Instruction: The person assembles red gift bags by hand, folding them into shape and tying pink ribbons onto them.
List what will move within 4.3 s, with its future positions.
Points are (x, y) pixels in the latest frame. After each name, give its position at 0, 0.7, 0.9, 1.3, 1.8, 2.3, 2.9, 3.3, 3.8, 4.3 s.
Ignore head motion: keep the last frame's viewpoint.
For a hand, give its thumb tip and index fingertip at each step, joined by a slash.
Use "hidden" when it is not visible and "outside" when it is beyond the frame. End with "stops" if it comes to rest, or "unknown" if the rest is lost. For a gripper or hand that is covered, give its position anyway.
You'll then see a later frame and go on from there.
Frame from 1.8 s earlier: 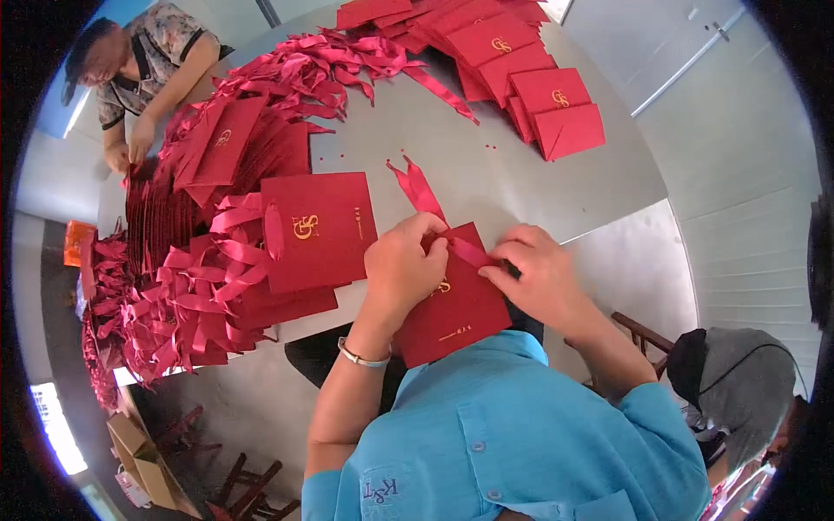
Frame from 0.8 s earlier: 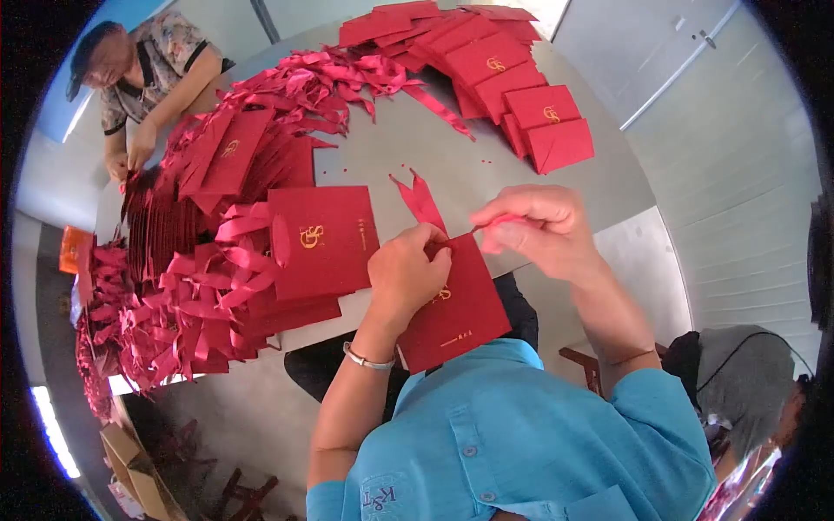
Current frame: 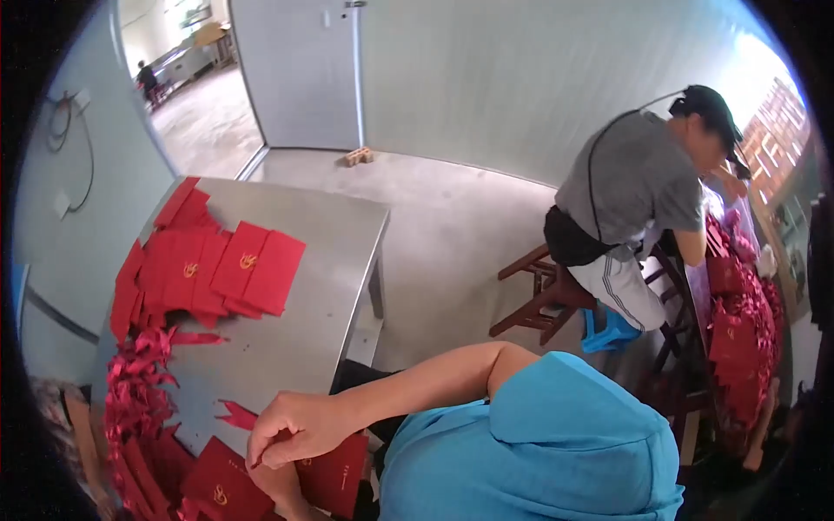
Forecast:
red gift bag with gold logo: (331, 472) (328, 475) (325, 482) (317, 491) (325, 498) (316, 511) outside outside outside (336, 520)
pink satin ribbon: (281, 445) (310, 446) (312, 455) (302, 472) (310, 481) (313, 487) (327, 507) (329, 510) (331, 506) (330, 502)
left hand: (278, 436)/(269, 428) (288, 449)/(270, 441) (292, 466)/(274, 454) (291, 479)/(274, 465) (303, 484)/(284, 471) outside/(283, 514) outside outside outside/(303, 520) outside/(300, 517)
right hand: (272, 466)/(260, 462) (295, 435)/(286, 434) (304, 443)/(293, 445) (299, 453)/(288, 457) (307, 472)/(298, 476) (301, 481)/(293, 485) (307, 505)/(302, 503) (307, 508)/(304, 506) (309, 502)/(305, 500) (308, 497)/(305, 497)

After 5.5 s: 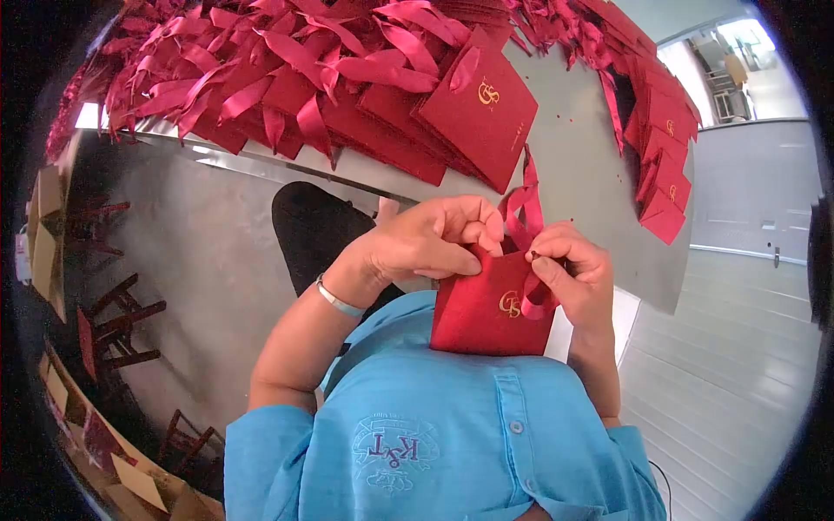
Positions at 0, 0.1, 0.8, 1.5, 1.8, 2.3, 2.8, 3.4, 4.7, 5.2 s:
red gift bag with gold logo: (495, 303) (495, 303) (495, 303) (491, 297) (488, 295) (479, 293) (472, 293) (467, 298) (540, 302) (545, 304)
pink satin ribbon: (536, 298) (536, 298) (536, 299) (533, 293) (525, 283) (484, 257) (480, 260) hidden (527, 314) (527, 315)
left hand: (468, 274)/(493, 238) (469, 276)/(493, 238) (478, 274)/(492, 239) (466, 255)/(476, 244) (472, 261)/(472, 249) (465, 265)/(467, 247) (463, 262)/(469, 246) (482, 260)/(480, 246) (499, 287)/(521, 272) (506, 278)/(525, 270)
right hand: (534, 261)/(536, 260) (533, 260)/(537, 259) (540, 266)/(544, 262) (537, 268)/(541, 260) (545, 262)/(546, 257) (505, 262)/(505, 257) (506, 266)/(504, 266) (496, 272)/(501, 279) (529, 267)/(485, 242) (531, 268)/(486, 249)

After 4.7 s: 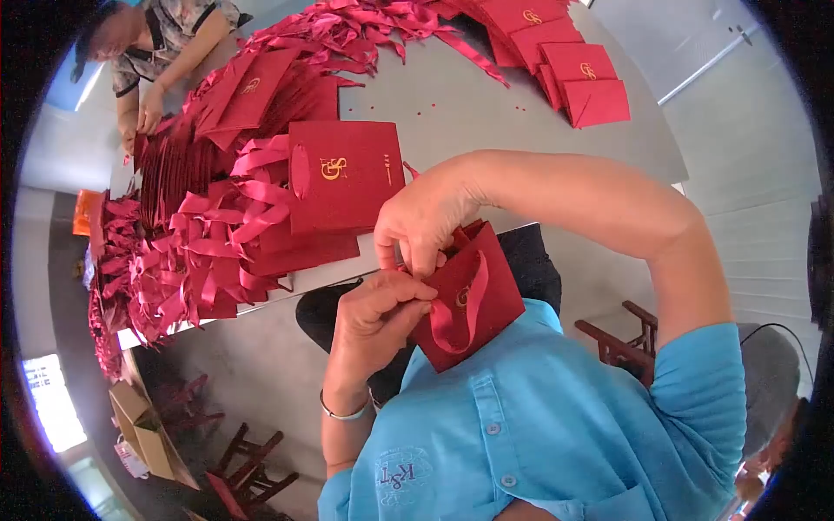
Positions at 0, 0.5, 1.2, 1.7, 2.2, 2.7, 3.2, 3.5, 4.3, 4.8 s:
red gift bag with gold logo: (469, 300) (476, 298) (480, 303) (478, 307) (462, 299) (458, 284) (458, 290) (456, 291) (460, 294) (482, 301)
pink satin ribbon: (465, 317) (467, 316) (465, 304) (457, 278) (447, 269) (451, 261) (453, 265) (451, 268) (441, 252) (467, 263)
left hand: (425, 310)/(429, 290) (423, 301)/(430, 288) (433, 317)/(435, 286) (433, 315)/(420, 272) (420, 305)/(407, 273) (418, 301)/(405, 286) (448, 284)/(441, 268) (441, 290)/(438, 277) (419, 279)/(423, 260) (422, 239)/(434, 243)
right hand: (433, 281)/(399, 280) (438, 281)/(403, 286) (416, 227)/(396, 219) (388, 213)/(379, 208) (467, 240)/(458, 227) (471, 261)/(465, 246) (438, 251)/(469, 245) (428, 254)/(449, 254) (484, 242)/(486, 229) (493, 261)/(478, 238)

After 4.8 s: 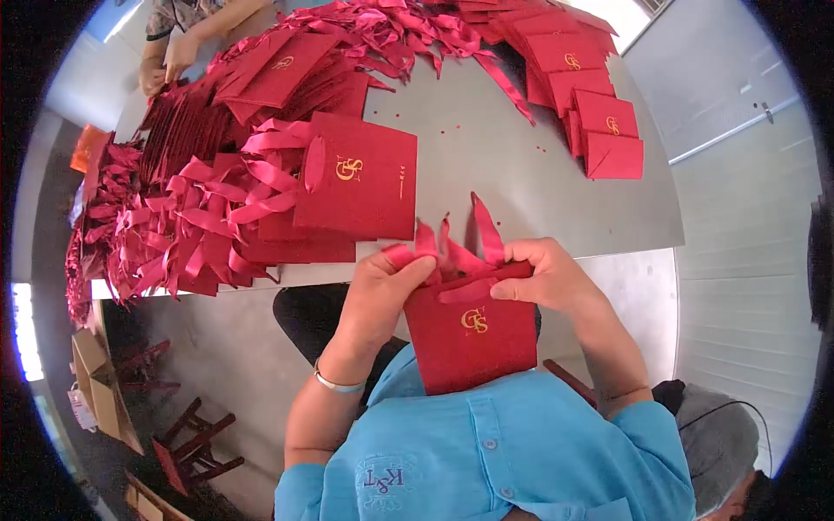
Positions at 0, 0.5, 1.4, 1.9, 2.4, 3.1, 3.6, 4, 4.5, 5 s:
red gift bag with gold logo: (473, 330) (473, 326) (471, 322) (452, 259) (407, 196) (392, 185) (344, 187) (293, 199) (327, 195) (343, 196)
pink satin ribbon: (465, 290) (466, 289) (469, 288) (444, 234) (358, 155) (349, 171) (300, 183) (255, 194) (290, 185) (304, 186)
left hand: (426, 259)/(437, 265) (420, 218)/(426, 213) (406, 191)/(408, 190) (328, 155)/(336, 151) (283, 133)/(291, 128) (268, 182)/(268, 176) (316, 258)/(242, 239) (280, 260)/(209, 243) (341, 303)/(257, 285) (428, 298)/(418, 250)
right hand: (492, 293)/(480, 268) (492, 292)/(479, 268) (473, 254)/(465, 255) (479, 146)/(457, 160) (377, 113)/(386, 98) (428, 262)/(438, 139) (397, 257)/(386, 135) (337, 263)/(319, 149) (364, 263)/(359, 142) (383, 249)/(380, 147)

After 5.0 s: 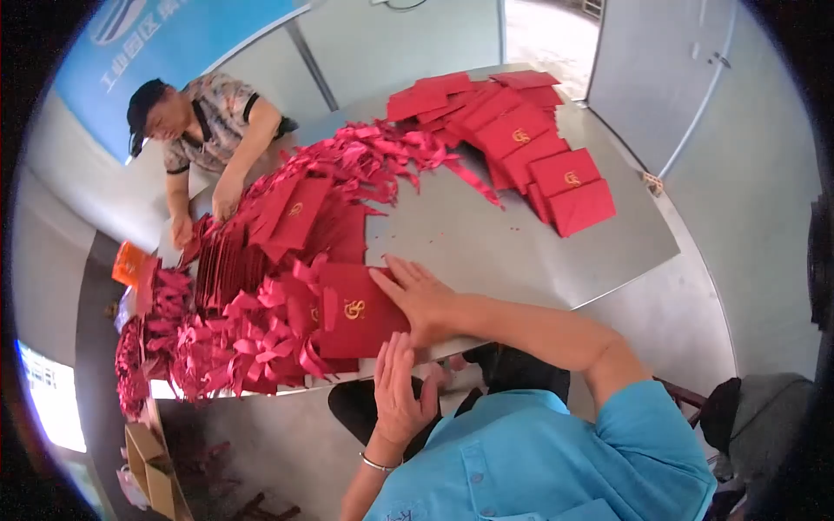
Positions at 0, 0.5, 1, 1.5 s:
red gift bag with gold logo: (572, 190) (572, 190) (569, 188) (557, 220)
left hand: (432, 375)/(410, 343) (451, 313)/(441, 286) (515, 271)/(508, 250) (514, 239)/(501, 223)
right hand: (399, 345)/(380, 269) (491, 254)/(483, 224) (571, 226)/(566, 190) (548, 261)/(543, 252)

